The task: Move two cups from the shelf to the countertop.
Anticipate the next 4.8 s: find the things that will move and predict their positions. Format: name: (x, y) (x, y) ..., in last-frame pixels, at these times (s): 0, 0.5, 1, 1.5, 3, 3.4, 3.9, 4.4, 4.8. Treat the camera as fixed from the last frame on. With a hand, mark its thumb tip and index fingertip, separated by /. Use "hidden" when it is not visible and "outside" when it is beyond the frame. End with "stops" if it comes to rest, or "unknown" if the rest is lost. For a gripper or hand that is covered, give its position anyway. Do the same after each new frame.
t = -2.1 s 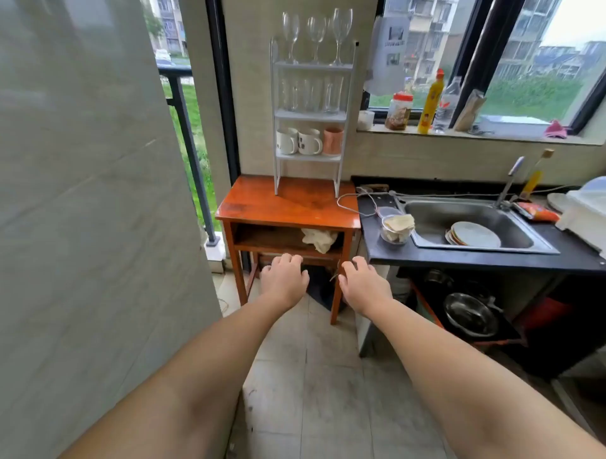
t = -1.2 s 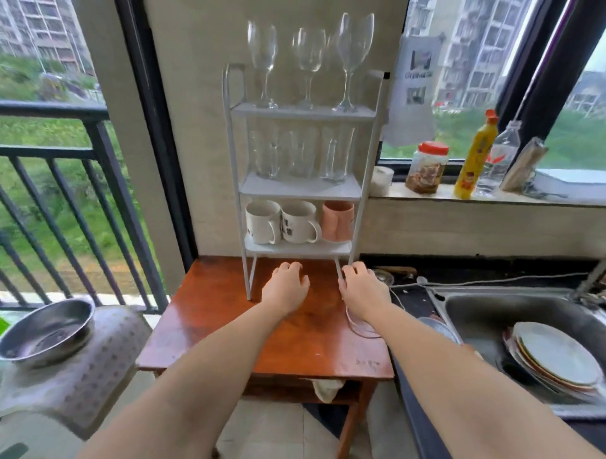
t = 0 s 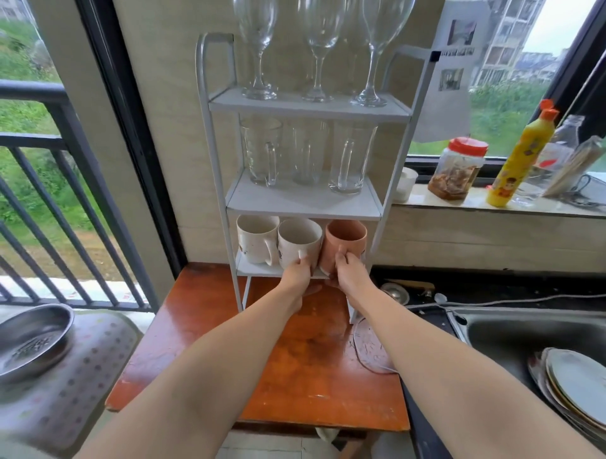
white ceramic mug: (299, 241) (305, 273) (411, 403) outside hidden hidden hidden hidden hidden
pink ceramic mug: (344, 244) (358, 280) outside hidden hidden hidden hidden hidden hidden
left hand: (303, 253)/(315, 259) (308, 284)/(316, 293) (410, 415)/(425, 439) outside unknown
right hand: (341, 249)/(331, 256) (360, 281)/(347, 301) (508, 456)/outside unknown

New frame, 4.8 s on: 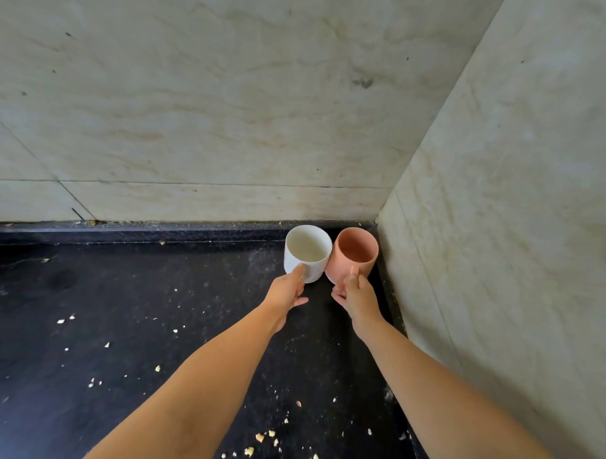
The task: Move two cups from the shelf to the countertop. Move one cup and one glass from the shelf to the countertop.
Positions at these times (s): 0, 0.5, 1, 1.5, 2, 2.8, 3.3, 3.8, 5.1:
left hand: (301, 266)/(303, 283) (298, 259)/(304, 275) (278, 277)/(271, 270) (124, 409)/(121, 380) unknown
right hand: (351, 270)/(340, 278) (349, 266)/(343, 268) (354, 276)/(357, 268) (210, 367)/(206, 329) outside unknown

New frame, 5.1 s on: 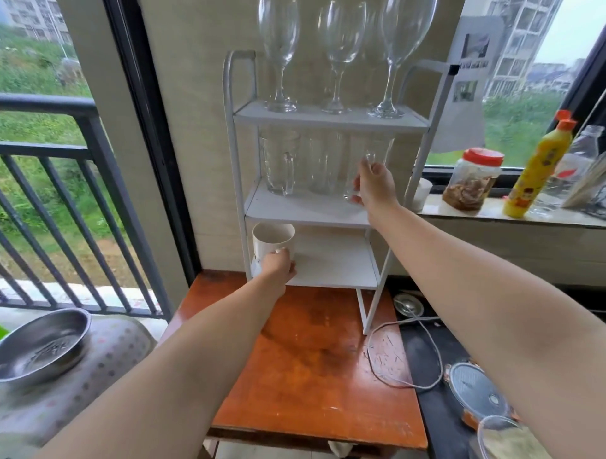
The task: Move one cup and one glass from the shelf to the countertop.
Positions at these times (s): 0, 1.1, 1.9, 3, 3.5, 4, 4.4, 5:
white ceramic mug: (273, 242) (306, 403) outside hidden hidden hidden hidden hidden
plain clear glass mug: (365, 168) (459, 445) hidden hidden hidden hidden hidden hidden
left hand: (282, 254)/(286, 255) (307, 411)/(308, 395) outside unknown
right hand: (364, 158)/(359, 174) (465, 413)/outside unknown

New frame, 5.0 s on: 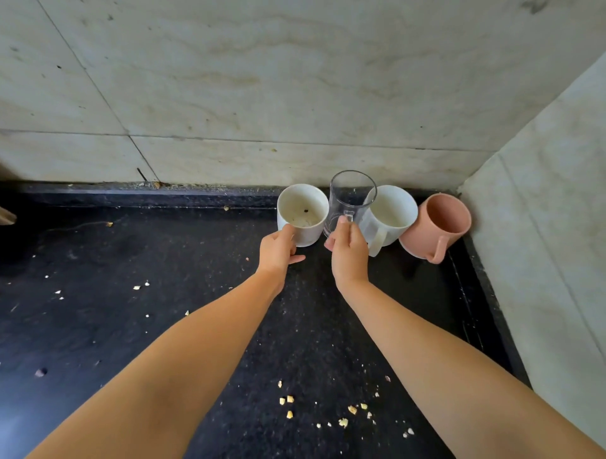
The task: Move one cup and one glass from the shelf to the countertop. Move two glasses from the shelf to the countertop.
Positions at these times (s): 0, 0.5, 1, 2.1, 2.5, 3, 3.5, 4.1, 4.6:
left hand: (293, 230)/(297, 240) (275, 235)/(274, 236) (212, 302)/(214, 278) unknown
right hand: (342, 217)/(329, 235) (349, 236)/(352, 235) (273, 307)/(278, 278) unknown

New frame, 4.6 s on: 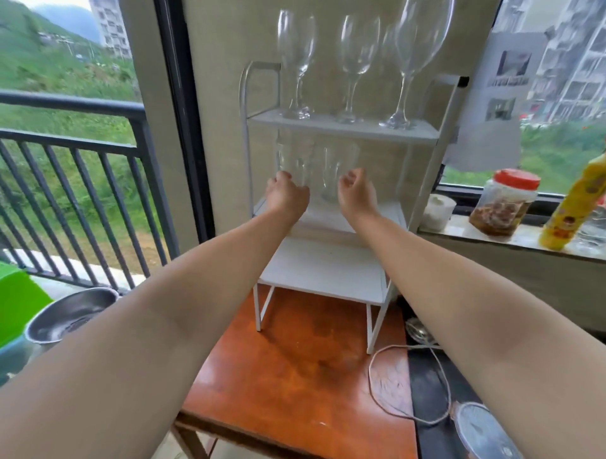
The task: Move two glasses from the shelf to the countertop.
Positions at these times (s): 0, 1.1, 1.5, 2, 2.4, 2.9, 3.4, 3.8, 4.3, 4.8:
faceted clear glass mug: (294, 163) (294, 166) (297, 214) (415, 417) outside hidden hidden hidden hidden hidden
ribbed clear glass mug: (337, 171) (350, 184) (369, 237) outside hidden hidden hidden hidden hidden hidden
left hand: (300, 186)/(288, 178) (292, 174)/(299, 179) (282, 217)/(301, 237) (402, 450)/outside outside unknown
right hand: (344, 178)/(348, 176) (356, 178)/(353, 195) (384, 230)/(382, 263) outside unknown

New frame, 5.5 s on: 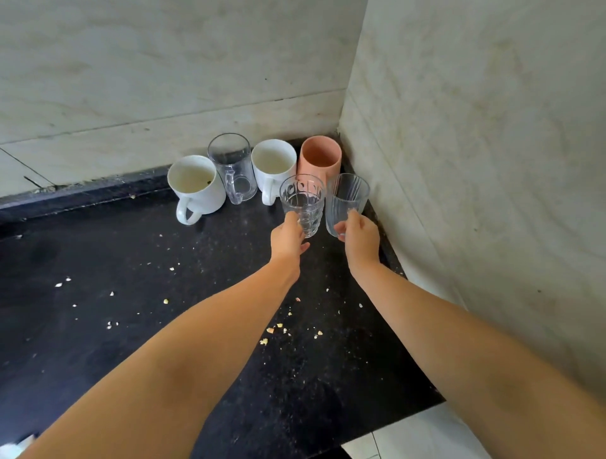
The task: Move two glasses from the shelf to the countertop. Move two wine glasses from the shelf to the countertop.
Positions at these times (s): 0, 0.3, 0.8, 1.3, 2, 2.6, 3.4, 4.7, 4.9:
left hand: (298, 220)/(304, 228) (294, 219)/(302, 230) (296, 218)/(303, 224) (274, 235)/(272, 227) (93, 393)/(76, 362) unknown
right hand: (352, 212)/(335, 227) (353, 212)/(336, 222) (352, 215)/(340, 229) (330, 228)/(344, 210) (163, 339)/(146, 311) outside unknown

